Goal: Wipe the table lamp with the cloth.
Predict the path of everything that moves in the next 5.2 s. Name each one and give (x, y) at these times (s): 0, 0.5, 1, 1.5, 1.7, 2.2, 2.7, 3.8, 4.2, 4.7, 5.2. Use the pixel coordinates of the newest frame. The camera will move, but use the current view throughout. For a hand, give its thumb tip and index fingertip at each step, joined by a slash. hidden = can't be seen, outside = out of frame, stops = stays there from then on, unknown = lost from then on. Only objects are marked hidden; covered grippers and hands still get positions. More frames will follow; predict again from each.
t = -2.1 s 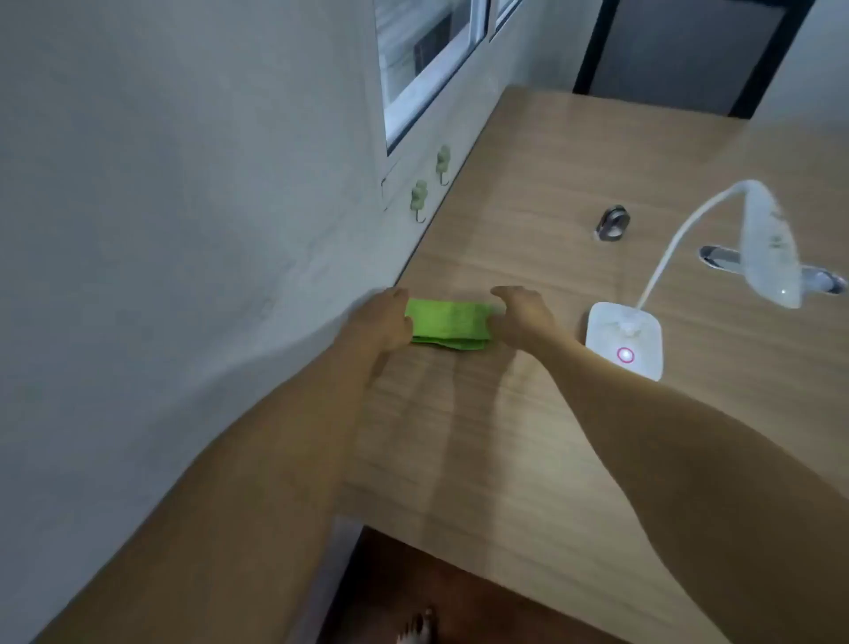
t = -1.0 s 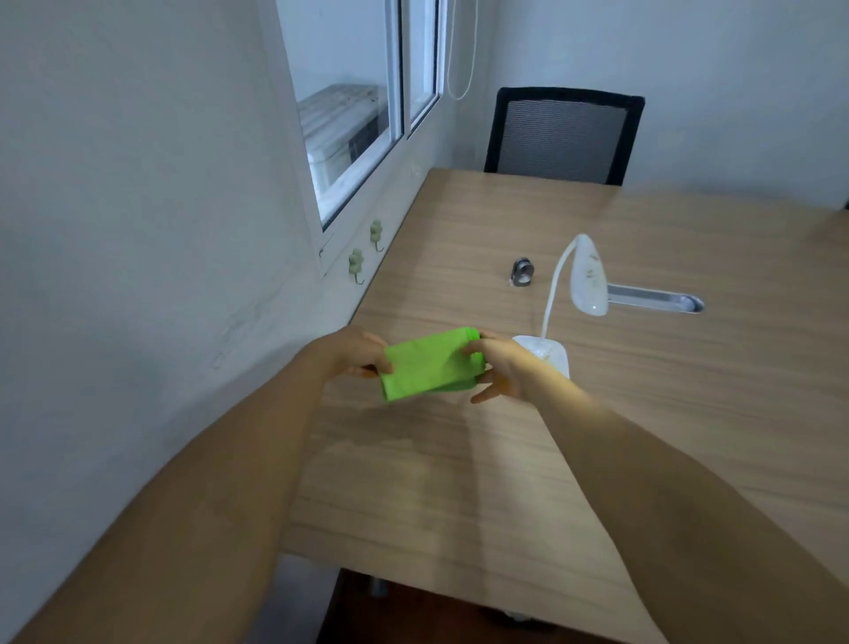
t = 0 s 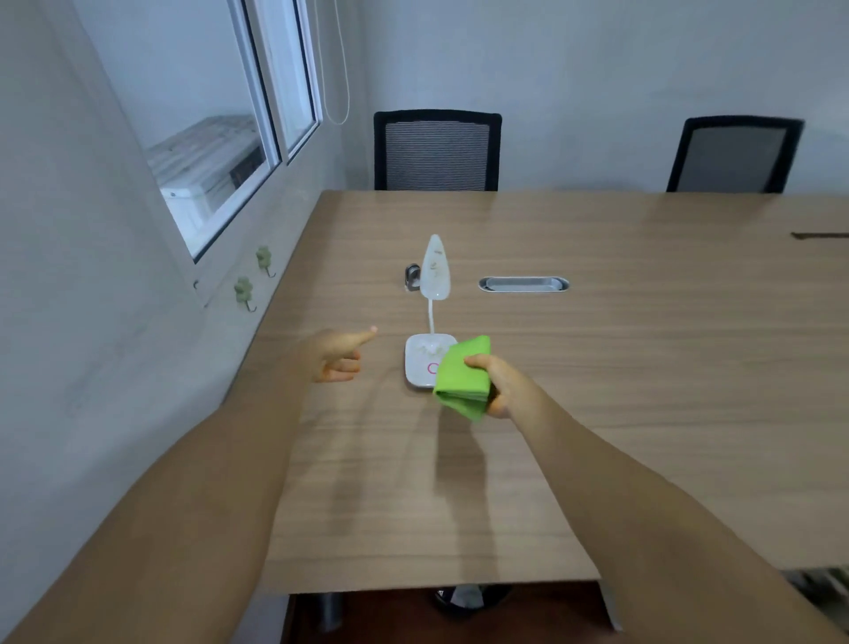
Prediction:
green cloth: (463, 377) (529, 304) (468, 236) (443, 283) (451, 294) (432, 280) (458, 252) (444, 317) (460, 372) (469, 331) (450, 370)
left hand: (380, 329)/(364, 343) (437, 224)/(429, 234) (443, 237)/(443, 246) (440, 235)/(448, 245) (441, 236)/(446, 244) (446, 235)/(448, 250) (445, 243)/(446, 243) (444, 233)/(442, 245) (428, 279)/(430, 281) (413, 373)/(408, 347) (413, 371)/(411, 345)
right hand: (460, 362)/(455, 366) (537, 309)/(520, 291) (509, 258)/(472, 223) (504, 286)/(455, 281) (517, 290)/(467, 283) (491, 290)/(446, 280) (510, 271)/(474, 249) (504, 318)/(462, 302) (489, 365)/(469, 369) (490, 344)/(476, 321) (476, 382)/(454, 378)

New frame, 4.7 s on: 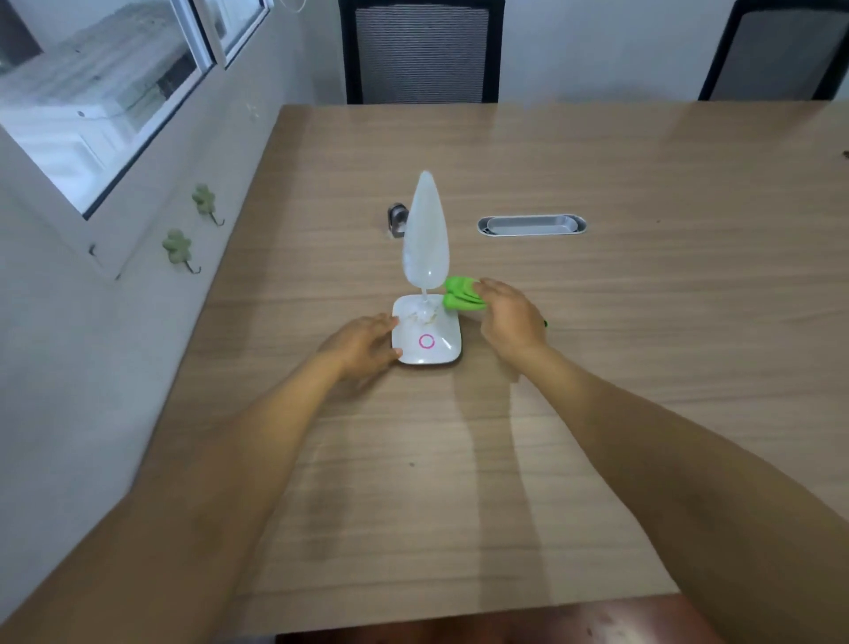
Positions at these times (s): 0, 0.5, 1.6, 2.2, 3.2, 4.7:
green cloth: (468, 295) (445, 346) (430, 336) (440, 337) (469, 293) (441, 324)
left hand: (400, 350)/(393, 315) (400, 347)/(396, 313) (402, 349)/(398, 316) (402, 349)/(397, 315) (403, 349)/(398, 315) (379, 356)/(367, 325)
right hand: (495, 312)/(476, 281) (479, 363)/(450, 354) (454, 350)/(434, 344) (466, 362)/(444, 351) (474, 301)/(463, 280) (465, 345)/(452, 329)

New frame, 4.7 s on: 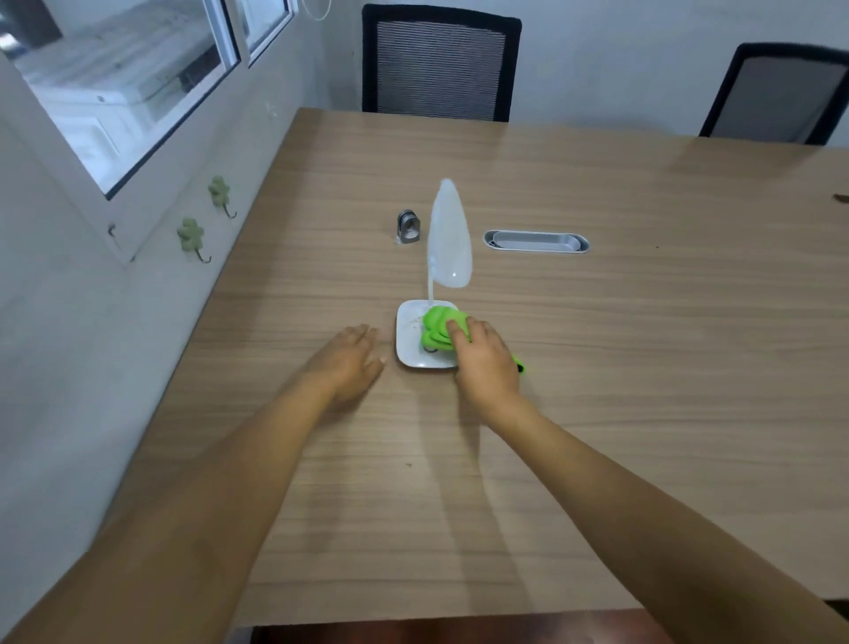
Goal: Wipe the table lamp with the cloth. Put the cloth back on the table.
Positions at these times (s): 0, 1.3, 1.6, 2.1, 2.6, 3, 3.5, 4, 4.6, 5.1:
green cloth: (447, 329) (351, 303) (380, 293) (357, 319) (464, 354) (476, 344) (476, 338) (476, 327) (458, 304) (477, 309)
left hand: (383, 357)/(372, 326) (322, 387)/(312, 355) (321, 389)/(312, 357) (322, 390)/(312, 358) (341, 383)/(329, 353) (414, 355)/(410, 327) (420, 365)/(412, 341) (421, 366)/(408, 347) stops
right hand: (470, 351)/(456, 336) (365, 311)/(365, 311) (380, 310)/(379, 310) (395, 343)/(386, 323) (499, 372)/(481, 353) (501, 364)/(480, 349) (492, 357)/(476, 351) (485, 354)/(481, 351) (477, 312)/(459, 295) (502, 314)/(489, 300)

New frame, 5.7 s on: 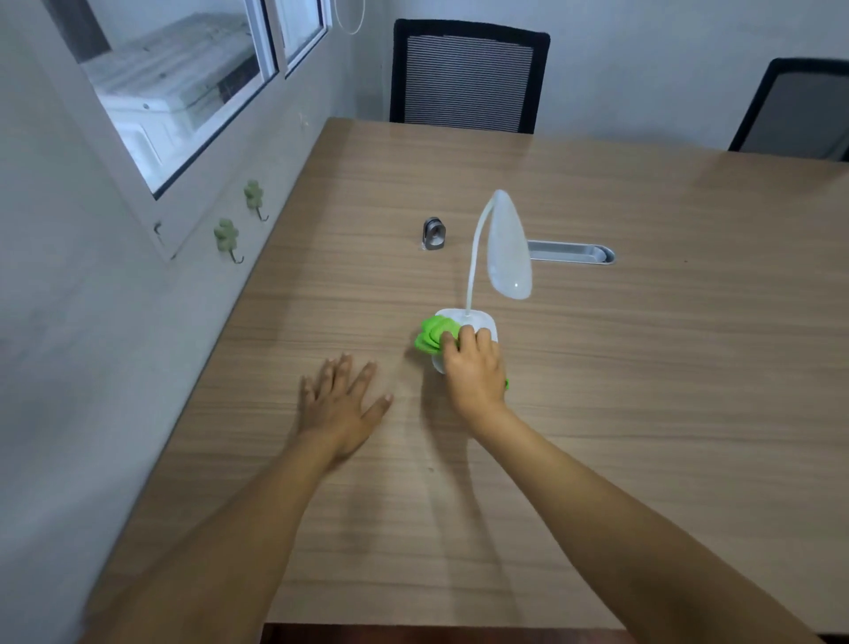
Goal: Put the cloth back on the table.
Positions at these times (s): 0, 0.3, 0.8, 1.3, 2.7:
green cloth: (440, 336) (421, 325) (435, 320) (361, 312) (334, 342)
left hand: (389, 394)/(372, 359) (387, 396)/(370, 361) (389, 395)/(371, 360) (344, 405)/(330, 371) (370, 420)/(363, 387)
right hand: (458, 376)/(451, 380) (437, 377)/(429, 381) (455, 363)/(453, 354) (398, 329)/(380, 317) (516, 421)/(534, 391)

